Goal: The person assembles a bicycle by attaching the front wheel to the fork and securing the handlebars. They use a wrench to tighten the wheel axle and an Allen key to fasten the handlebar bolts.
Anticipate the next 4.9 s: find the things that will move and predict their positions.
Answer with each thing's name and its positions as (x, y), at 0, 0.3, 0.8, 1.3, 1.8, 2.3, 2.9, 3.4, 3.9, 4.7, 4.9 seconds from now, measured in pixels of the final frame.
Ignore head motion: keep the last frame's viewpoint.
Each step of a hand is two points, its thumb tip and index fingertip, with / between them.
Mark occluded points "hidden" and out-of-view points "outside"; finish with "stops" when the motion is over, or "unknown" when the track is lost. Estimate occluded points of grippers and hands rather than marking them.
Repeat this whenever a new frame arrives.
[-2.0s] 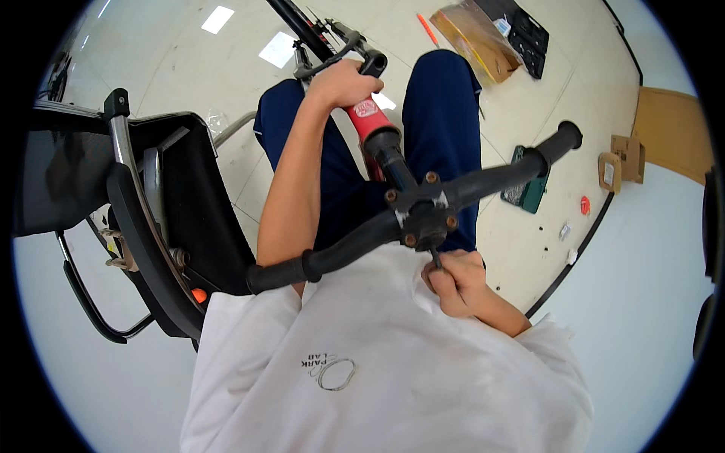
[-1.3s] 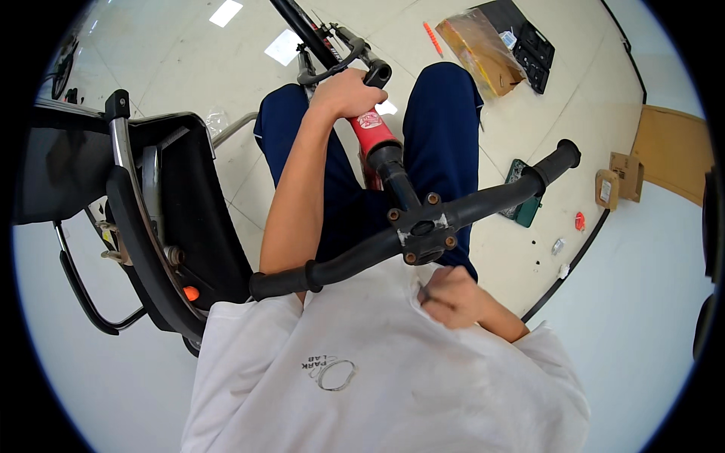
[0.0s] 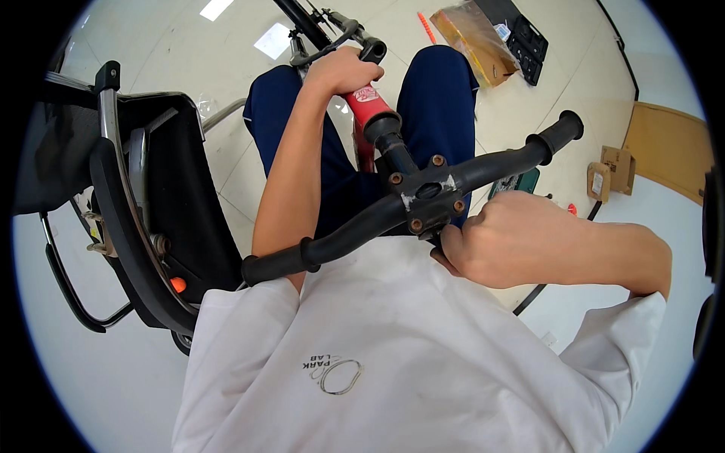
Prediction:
red and black bicycle: (368, 105) (369, 104) (371, 104) (365, 105) (361, 102) (357, 103) (361, 110) (360, 118) (344, 125) (354, 126) (357, 124)
black Allen key: (438, 245) (439, 245) (440, 247) (432, 248) (431, 246) (437, 258) (432, 268) (428, 285) (396, 305) (457, 303) (638, 197)
left hand: (373, 74)/(358, 71) (376, 75)/(359, 69) (374, 74)/(356, 72) (369, 73)/(352, 72) (372, 75)/(355, 72) (369, 75)/(354, 73) (366, 77)/(353, 77) (364, 81)/(353, 76) (357, 84)/(344, 85) (369, 84)/(357, 84) (370, 82)/(355, 83)
right hand: (474, 243)/(487, 241) (483, 235)/(492, 236) (469, 234)/(487, 242) (448, 240)/(482, 251) (421, 239)/(453, 252) (439, 267)/(479, 255) (433, 281)/(483, 276) (419, 291)/(439, 288) (384, 305)/(383, 303) (453, 305)/(459, 298) (594, 180)/(580, 189)

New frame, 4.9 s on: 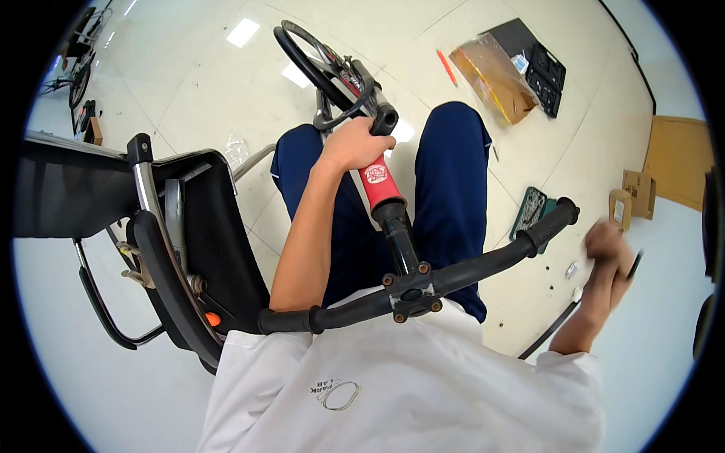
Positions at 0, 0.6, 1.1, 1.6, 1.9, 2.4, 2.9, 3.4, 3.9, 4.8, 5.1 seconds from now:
red and black bicycle: (379, 183) (378, 179) (369, 162) (381, 188) (395, 180) (400, 181) (395, 188) (394, 187) (389, 159) (370, 132) (375, 119)
black Allen key: (634, 265) (523, 248) (531, 195) (525, 302) (561, 271) (574, 259) (550, 287) (545, 290) (546, 259) (536, 253) (530, 249)
left hand: (391, 143)/(377, 142) (386, 128)/(370, 145) (345, 127)/(356, 127) (374, 140)/(373, 148) (388, 133)/(386, 141) (391, 138)/(386, 141) (388, 141)/(381, 148) (388, 143)/(386, 147) (157, 278)/(216, 262) (288, 236)/(270, 259) (281, 221)/(266, 246)
right hand: (592, 251)/(579, 258) (508, 244)/(513, 249) (514, 170)/(539, 183) (513, 275)/(518, 293) (549, 238)/(568, 255) (556, 222)/(571, 235) (539, 256)/(545, 267) (536, 261)/(543, 272) (534, 231)/(541, 243) (523, 223)/(534, 235) (523, 216)/(526, 232)

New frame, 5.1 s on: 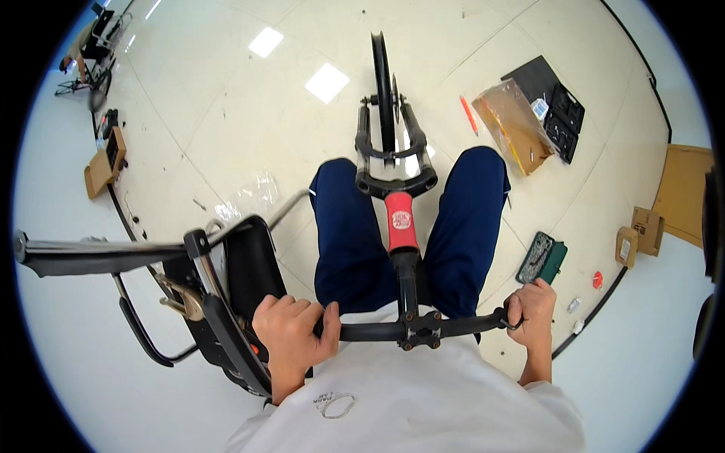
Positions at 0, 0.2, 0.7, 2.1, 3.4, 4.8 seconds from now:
red and black bicycle: (400, 222) (407, 203) (405, 167) (369, 193) (372, 175) outside
black Allen key: (513, 326) (518, 309) (516, 268) (502, 314) (521, 266) (417, 12)
left hand: (325, 308)/(314, 326) (331, 289)/(320, 307) (320, 248)/(309, 268) (285, 290)/(272, 298) (304, 277)/(293, 295) (232, 55)/(227, 73)
right hand: (512, 301)/(514, 311) (515, 283)/(520, 293) (512, 240)/(520, 253) (498, 284)/(503, 290) (513, 236)/(521, 245) (408, 2)/(424, 13)

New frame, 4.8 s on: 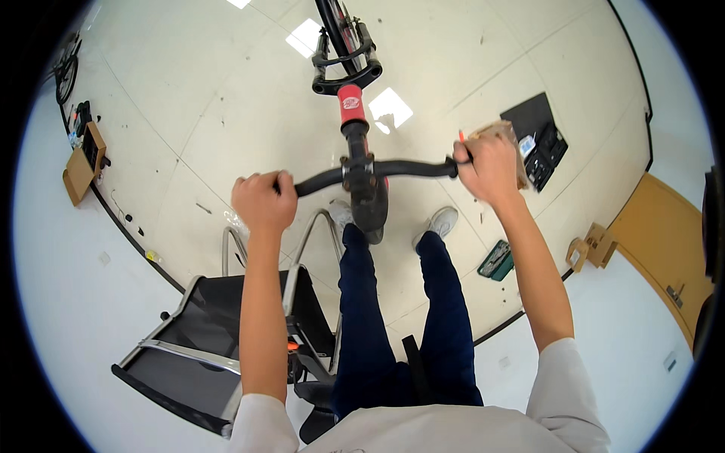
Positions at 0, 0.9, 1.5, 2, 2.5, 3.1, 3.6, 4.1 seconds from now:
red and black bicycle: (352, 106) outside hidden hidden hidden hidden hidden hidden
black Allen key: (462, 162) outside hidden hidden hidden hidden hidden hidden
left hand: (281, 173)/(279, 191) outside outside unknown
right hand: (459, 149)/(467, 157) outside unknown

